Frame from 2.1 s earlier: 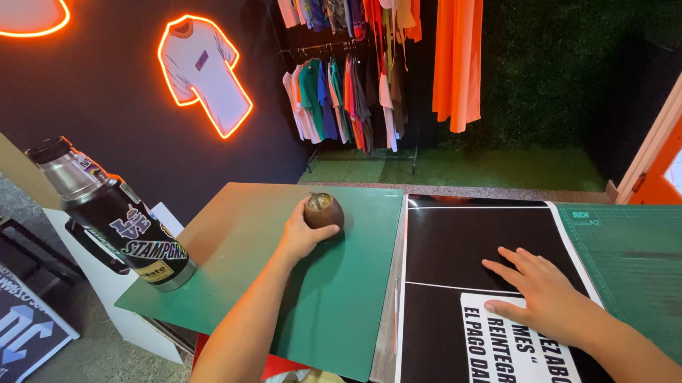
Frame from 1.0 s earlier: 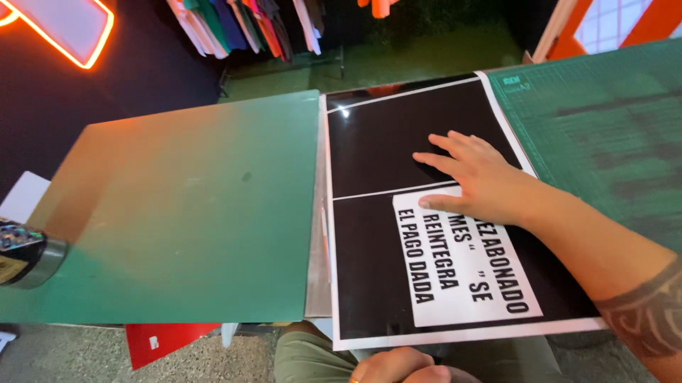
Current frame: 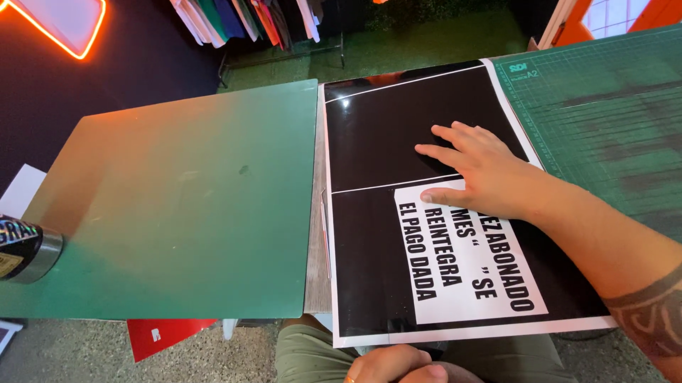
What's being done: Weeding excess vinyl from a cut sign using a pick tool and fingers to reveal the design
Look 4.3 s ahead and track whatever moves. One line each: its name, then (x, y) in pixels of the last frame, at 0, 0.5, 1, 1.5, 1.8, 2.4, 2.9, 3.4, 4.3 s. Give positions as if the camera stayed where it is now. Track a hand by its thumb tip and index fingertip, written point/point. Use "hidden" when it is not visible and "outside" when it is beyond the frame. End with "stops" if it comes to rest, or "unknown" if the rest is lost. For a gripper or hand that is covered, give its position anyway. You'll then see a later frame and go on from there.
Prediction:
brown mate gourd with straw: (453, 376) (453, 376) (454, 378) (394, 348) (174, 234) (95, 225) (120, 222) stops
metal weeding pick: (325, 226) (325, 226) (325, 226) (325, 226) (325, 226) (325, 226) (325, 226) (322, 247) (337, 179)
left hand: (435, 371)/(440, 375) (439, 378)/(441, 374) (435, 380)/(441, 376) outside/(365, 285) (210, 253)/(143, 212) (105, 237)/(41, 239) (306, 202)/(325, 195) (311, 213)/(303, 220) (358, 185)/(361, 179)
right hand: (425, 198)/(418, 149) (425, 199)/(419, 149) (426, 200)/(418, 150) (426, 199)/(418, 150) (424, 199)/(417, 151) (418, 203)/(395, 181) (400, 199)/(381, 173) (394, 200)/(383, 188) (395, 198)/(398, 199)

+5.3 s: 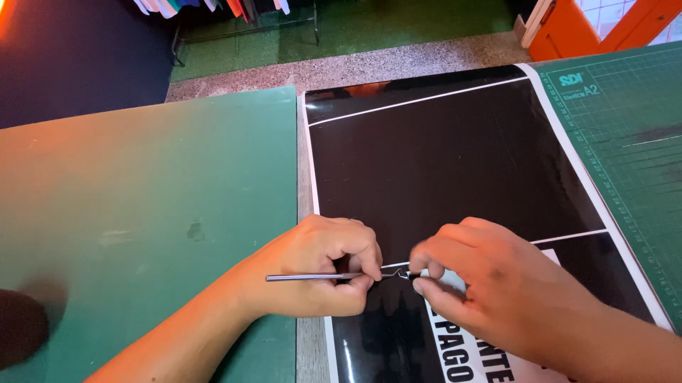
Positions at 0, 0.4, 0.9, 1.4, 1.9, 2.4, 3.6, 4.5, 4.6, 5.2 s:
metal weeding pick: (332, 277) (329, 305) (318, 286) (316, 289) (320, 289) (318, 290) (311, 283) (340, 355) (341, 365) outside
left hand: (357, 284)/(371, 283) (352, 297)/(359, 300) (341, 293)/(345, 295) (339, 300)/(342, 298) (342, 303)/(341, 302) (339, 306)/(341, 304) (337, 293)/(340, 290) (358, 344)/(367, 346) (360, 352)/(369, 356) outside
right hand: (421, 287)/(419, 276) (406, 284)/(414, 290) (405, 283)/(413, 292) (405, 280)/(406, 288) (389, 301)/(374, 265) (403, 301)/(381, 266) (394, 290)/(397, 282) (410, 291)/(405, 291) stops

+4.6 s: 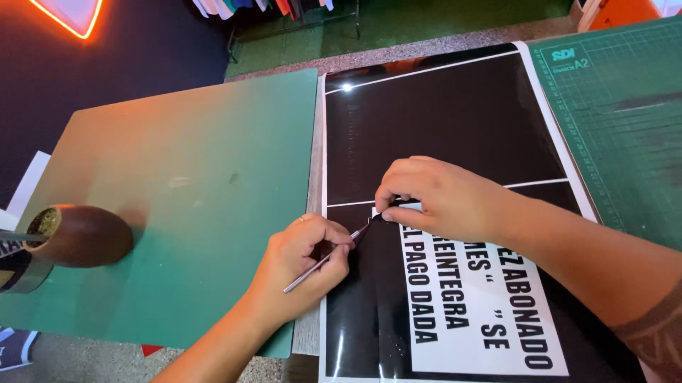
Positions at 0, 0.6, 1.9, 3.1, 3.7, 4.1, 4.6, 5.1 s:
metal weeding pick: (326, 257) (329, 311) outside (299, 250) (279, 318) (311, 195) (313, 223) (306, 236)
black vinyl sign sheet: (450, 200) (450, 200) (450, 200) (420, 189) (433, 204) (446, 196) stops
green gridded A2 cutting mat: (623, 128) (623, 128) (623, 128) outside outside (509, 85) stops
left hand: (341, 249)/(346, 251) (338, 297)/(345, 298) outside (308, 282)/(328, 263) (304, 330)/(326, 299) (306, 180)/(355, 182) (341, 208)/(346, 212) (330, 232)/(341, 229)
right hand: (387, 215)/(384, 216) (386, 215)/(382, 217) (384, 217)/(382, 217) outside outside (448, 258)/(446, 233) (390, 223)/(374, 190) (383, 207)/(380, 209)

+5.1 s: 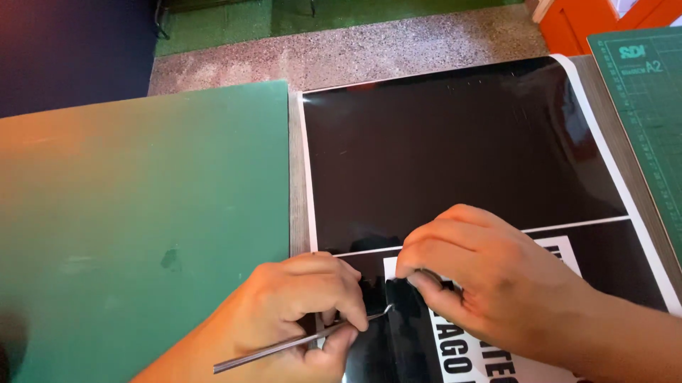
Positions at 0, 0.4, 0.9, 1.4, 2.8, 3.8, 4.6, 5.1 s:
metal weeding pick: (304, 340) (313, 343) (312, 344) (311, 355) (306, 374) (304, 379) (320, 351) (396, 310)
strip of excess black vinyl: (405, 287) (401, 296) (402, 301) (408, 303) (407, 322) (407, 338) (413, 335) (411, 331)
left hand: (337, 325)/(358, 326) (345, 328)/(359, 334) (342, 326)/(353, 335) (346, 337)/(352, 351) (345, 352)/(346, 374) (349, 376)/outside (366, 336)/(375, 337) (400, 312)/(381, 345)
right hand: (408, 276)/(404, 278) (404, 293)/(394, 290) (405, 301)/(398, 296) (410, 300)/(415, 308) (405, 312)/(411, 320) (414, 320)/(427, 337) outside/(419, 348) (441, 372)/(423, 333)

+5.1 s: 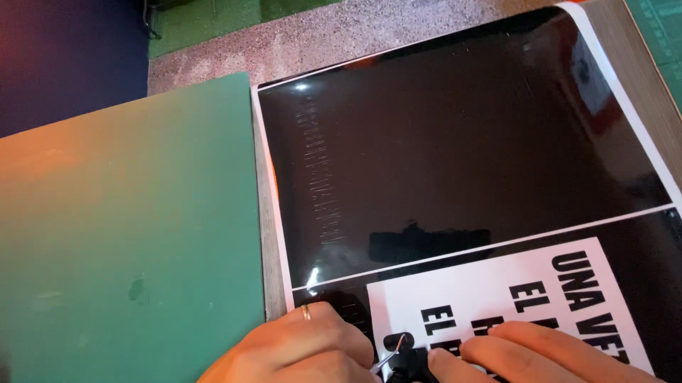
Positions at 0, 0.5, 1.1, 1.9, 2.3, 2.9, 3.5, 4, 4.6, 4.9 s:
metal weeding pick: (382, 362) (385, 367) (382, 371) (384, 374) (375, 376) (378, 378) outside outside outside outside
left hand: (383, 370)/outside outside outside outside outside outside outside outside outside outside
right hand: outside/(426, 366) outside/(427, 368) outside/(428, 373) outside/(428, 381) outside/(412, 382) outside/(418, 379) outside outside/(407, 382) outside outside

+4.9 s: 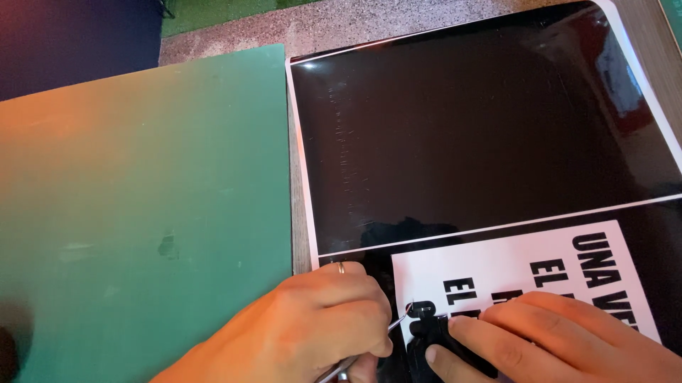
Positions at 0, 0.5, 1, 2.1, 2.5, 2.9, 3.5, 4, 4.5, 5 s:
metal weeding pick: (352, 360) (348, 353) (339, 356) (360, 368) (322, 355) (330, 349) (334, 345) (331, 364) (305, 369) (313, 354)
strip of excess black vinyl: (430, 334) (430, 336) (428, 335) (432, 347) (429, 347) (457, 347) (454, 356) (437, 355) stops
left hand: (388, 347)/(367, 361) (362, 331)/(367, 347) (365, 326)/(374, 340) (390, 359)/(381, 376) (352, 347)/(396, 366) (364, 345)/(402, 363) (365, 341)/(406, 356) (362, 349)/(398, 370) (331, 362)/(367, 380) (349, 348)/(374, 363)
right hand: outside/(425, 349) outside/(424, 350) outside/(423, 348) outside/(445, 365) outside/(447, 348) (508, 350)/(458, 296) (496, 345)/(453, 313) outside/(457, 373) outside/(461, 379) outside/(473, 377)

